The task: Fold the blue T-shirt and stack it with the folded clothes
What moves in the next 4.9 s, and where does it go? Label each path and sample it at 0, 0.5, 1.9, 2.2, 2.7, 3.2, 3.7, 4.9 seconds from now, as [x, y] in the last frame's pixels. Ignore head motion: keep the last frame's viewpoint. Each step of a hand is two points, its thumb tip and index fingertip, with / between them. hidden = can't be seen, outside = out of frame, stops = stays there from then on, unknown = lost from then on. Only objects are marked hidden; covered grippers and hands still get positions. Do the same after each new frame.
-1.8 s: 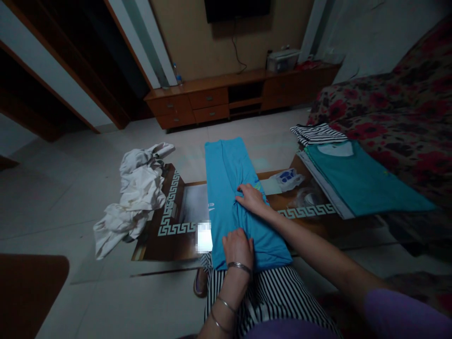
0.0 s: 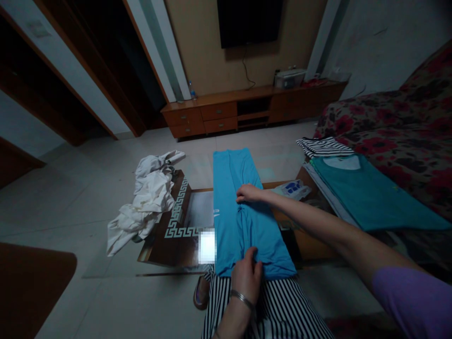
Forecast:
left hand: [259, 261]/[258, 251] [235, 254]/[241, 249] [215, 272]/[220, 273] [221, 277]/[228, 274] [220, 279]/[226, 281] [219, 281]/[224, 279] [218, 288]/[229, 284] [241, 200]/[241, 197]
right hand: [237, 201]/[240, 200] [240, 196]/[235, 193] [290, 271]/[279, 267] [290, 277]/[279, 273] [262, 277]/[261, 272] [241, 267]/[242, 268] [252, 268]/[244, 258] [228, 149]/[229, 149]

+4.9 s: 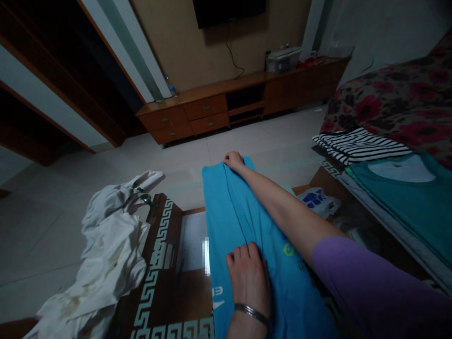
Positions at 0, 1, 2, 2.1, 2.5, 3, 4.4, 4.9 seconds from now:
blue T-shirt: [251, 247] [251, 242] [245, 242] [245, 242] [244, 240] [242, 224] [269, 297] [272, 303]
left hand: [257, 260]/[257, 252] [300, 297]/[278, 246] [225, 165]/[217, 163] [225, 164]/[218, 164] [223, 165]/[221, 163] [220, 137]/[215, 135] outside outside
right hand: [224, 161]/[225, 160] [219, 166]/[219, 160] [236, 165]/[240, 157] [236, 165]/[239, 159] [237, 162]/[235, 159] [231, 136]/[229, 132] outside outside

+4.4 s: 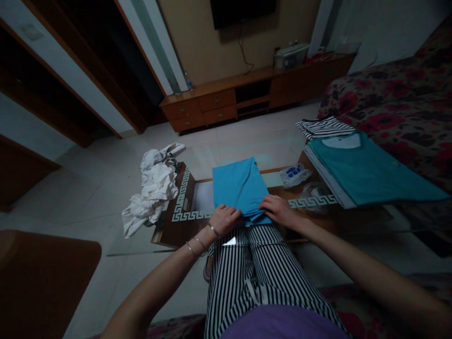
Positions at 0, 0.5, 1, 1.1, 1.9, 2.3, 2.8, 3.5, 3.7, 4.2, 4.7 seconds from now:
blue T-shirt: [239, 189] [240, 191] [240, 192] [241, 191] [242, 198] [241, 193] [238, 186] [239, 184] [245, 200] [257, 244] [253, 234]
left hand: [243, 222]/[238, 217] [231, 227]/[232, 228] [238, 239]/[236, 229] [235, 238]/[235, 230] [213, 167]/[211, 169] [215, 164]/[214, 164] [228, 222]/[227, 214] [224, 215]/[228, 214] [211, 209]/[217, 205] [212, 192]/[216, 187] [221, 194]/[222, 191]
right hand: [265, 211]/[259, 211] [254, 217]/[251, 217] [266, 226]/[267, 226] [267, 224]/[268, 224] [253, 158]/[254, 160] [254, 157]/[254, 156] [266, 218]/[260, 211] [264, 208]/[261, 207] [278, 196]/[274, 195] [270, 178]/[264, 178] [256, 179]/[255, 183]

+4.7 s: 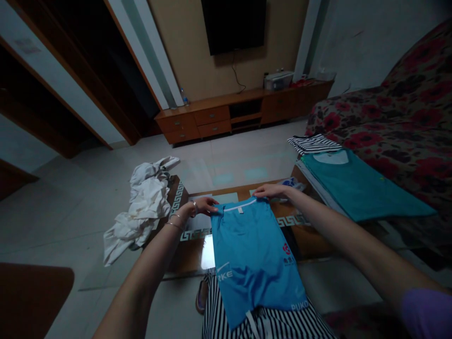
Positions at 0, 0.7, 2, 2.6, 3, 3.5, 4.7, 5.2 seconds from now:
blue T-shirt: [253, 256] [252, 256] outside [376, 177] [341, 187] [335, 187] [346, 177] [346, 177]
left hand: [218, 211]/[219, 207] [221, 214]/[219, 209] outside [350, 137]/[348, 133] [309, 151]/[308, 149] [306, 149]/[305, 146] [388, 274]/[402, 262] [195, 236]/[198, 221]
right hand: [254, 195]/[253, 199] [256, 204]/[260, 203] unknown

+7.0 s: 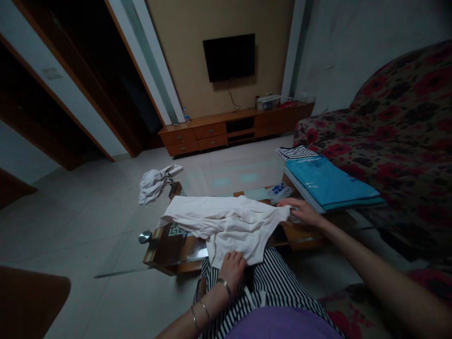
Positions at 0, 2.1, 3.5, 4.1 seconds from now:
white collared shirt: [230, 224] [257, 253] stops
left hand: [243, 269]/[245, 267] [217, 225]/[215, 229] [223, 235]/[224, 234] [236, 258]/[237, 259]
right hand: [288, 210]/[282, 209] [278, 203]/[284, 208] [283, 208]/[280, 209] [283, 210]/[285, 211]

